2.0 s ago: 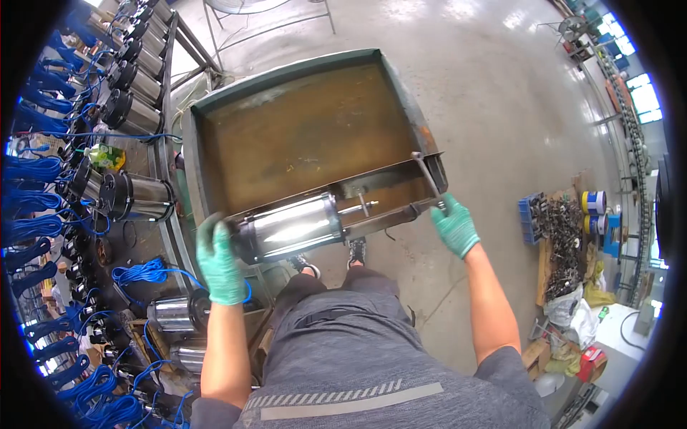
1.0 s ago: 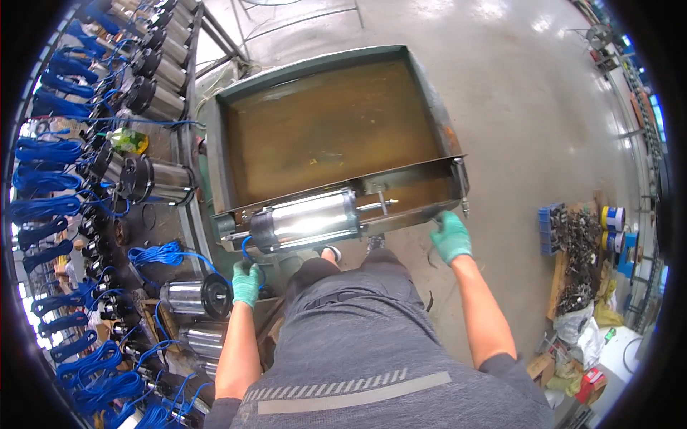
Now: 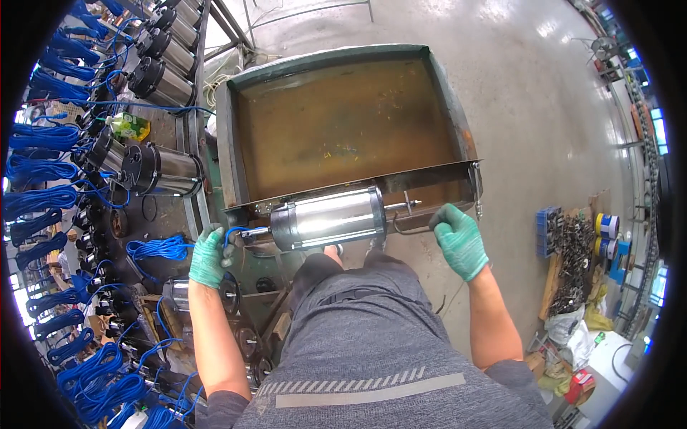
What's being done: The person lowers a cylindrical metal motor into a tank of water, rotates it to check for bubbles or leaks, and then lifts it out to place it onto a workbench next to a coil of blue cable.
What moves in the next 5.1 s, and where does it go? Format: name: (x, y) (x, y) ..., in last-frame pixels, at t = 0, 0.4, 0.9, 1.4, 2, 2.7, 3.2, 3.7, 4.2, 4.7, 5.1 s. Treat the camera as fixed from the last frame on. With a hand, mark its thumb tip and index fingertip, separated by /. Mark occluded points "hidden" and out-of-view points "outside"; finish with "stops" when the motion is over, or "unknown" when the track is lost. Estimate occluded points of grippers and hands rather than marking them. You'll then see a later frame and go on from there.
cylindrical steel motor with black end caps: (328, 219) (329, 220) (320, 208) (311, 146) (328, 151) stops
thin metal hook with handle: (416, 228) (419, 215) (411, 176) (394, 130) (387, 138) (389, 148) stops
left hand: (222, 228)/(221, 226) (241, 246)/(239, 242) (205, 219)/(201, 216) (210, 154)/(210, 147) (250, 149)/(252, 143) (259, 179)/(260, 170) (264, 172)/(257, 181) (266, 173)/(258, 184) stops
right hand: (441, 225)/(437, 225) (446, 210)/(437, 207) (455, 143)/(443, 138) (422, 98)/(412, 95) (395, 118)/(388, 118) (397, 149)/(396, 148) (394, 146)/(393, 144) (394, 146)/(393, 143) (400, 144)/(397, 141) stops

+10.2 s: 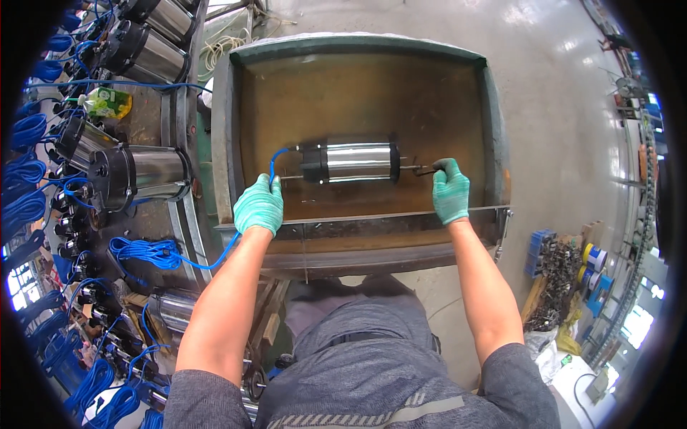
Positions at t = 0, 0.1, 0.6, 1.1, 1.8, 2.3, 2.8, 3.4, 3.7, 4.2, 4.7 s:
cylindrical steel motor with black end caps: (350, 162) (351, 163) (344, 178) (329, 267) (342, 283) (343, 268) (340, 261) (340, 261) (340, 261) (342, 250) (346, 246)
thin metal hook with handle: (426, 171) (428, 171) (445, 187) (484, 243) (449, 265) (430, 276) (455, 290) (461, 249) hidden hidden hidden
left hand: (277, 179)/(267, 186) (275, 173)/(266, 180) (214, 152)/(219, 168) (90, 257)/(113, 263) (170, 275)/(186, 285) (169, 282)/(178, 278) (197, 303)/(175, 296) (276, 306)/(271, 294) (282, 289)/(262, 269) (257, 245)/(251, 230) (262, 239)/(257, 234)
right hand: (442, 169)/(438, 164) (442, 166)/(438, 161) (474, 161)/(462, 153) (542, 226)/(532, 215) (483, 248)/(475, 245) (449, 277)/(438, 277) (498, 276)/(493, 272) (472, 251)/(471, 243) (472, 246)/(476, 240) (459, 246)/(468, 233) (414, 243)/(420, 236)

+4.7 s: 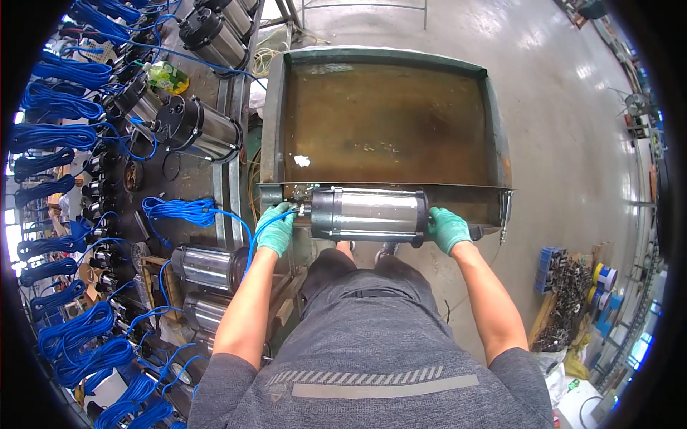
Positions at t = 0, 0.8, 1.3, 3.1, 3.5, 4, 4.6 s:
left hand: (294, 208)/(289, 205) (299, 244)/(295, 217) (296, 217)/(296, 220) (287, 215)/(291, 217) (287, 224)/(287, 222) (294, 204)/(299, 223) (285, 214)/(290, 215)
right hand: (428, 222)/(434, 217) (438, 232)/(442, 225) (443, 232)/(443, 224) (451, 222)/(441, 215) (449, 223)/(440, 212) (450, 220)/(441, 210) (448, 226)/(452, 232)

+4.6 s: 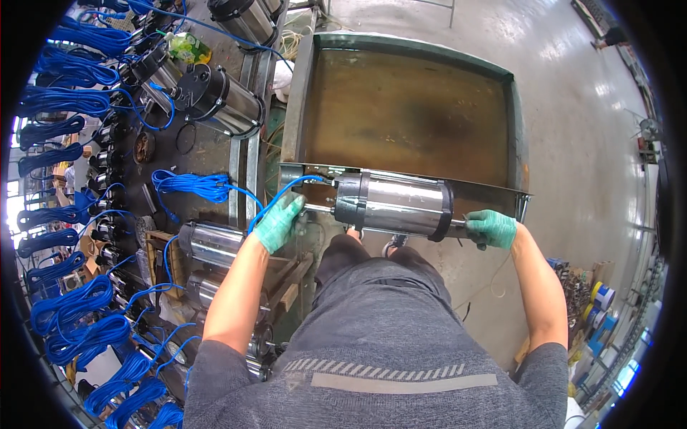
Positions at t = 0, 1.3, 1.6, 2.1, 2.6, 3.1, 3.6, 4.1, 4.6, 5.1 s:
cylindrical steel motor with black end caps: (393, 205) (389, 203) (386, 200) (388, 201) (390, 204) (390, 204) (393, 203) (393, 203) (319, 197) (213, 195)
coil of blue cable: (192, 186) (192, 186) (192, 186) (192, 186) (192, 186) (192, 186) (195, 190) (72, 307) (80, 373) (99, 428)
left hand: (304, 196)/(309, 197) (303, 202)/(301, 195) (308, 199)/(308, 195) (303, 201)/(305, 198) (293, 214)/(297, 212) (181, 195)/(178, 195) (208, 183)/(212, 186) (70, 312)/(63, 287) unknown
right hand: (467, 224)/(469, 230) (461, 217)/(452, 217) (450, 230)/(449, 220) (454, 225)/(450, 218) (511, 222)/(515, 218) (505, 217)/(509, 213) (442, 224)/(450, 195) (444, 212)/(444, 192) (387, 200)/(383, 188) (250, 180)/(261, 185)

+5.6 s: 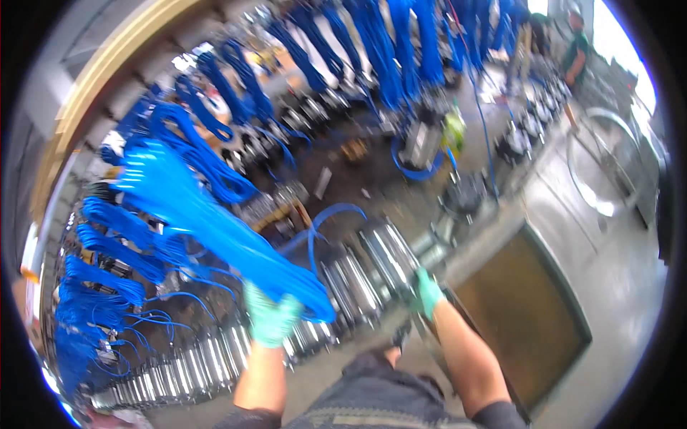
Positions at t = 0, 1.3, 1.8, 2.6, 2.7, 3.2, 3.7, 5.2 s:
coil of blue cable: (220, 231) (254, 125) (238, 149) (238, 149) (240, 149) (242, 159) (283, 141) hidden
rectangular metal water tank: (515, 316) (515, 316) (515, 316) (515, 316) (515, 316) (515, 316) (515, 316) (544, 278)
left hand: (299, 289)/(265, 255) (261, 184)/(234, 161) (251, 184)/(226, 170) (254, 175)/(231, 167) (250, 174)/(226, 168) (260, 179)/(236, 170) (475, 308)/(467, 303) (531, 238)/(516, 240)
right hand: (418, 269)/(412, 277) (497, 354)/(486, 357) (500, 349)/(489, 354) (508, 367)/(500, 371) (515, 369)/(508, 375) (525, 391)/(525, 393) (527, 390)/(525, 392) (584, 318)/(577, 328)

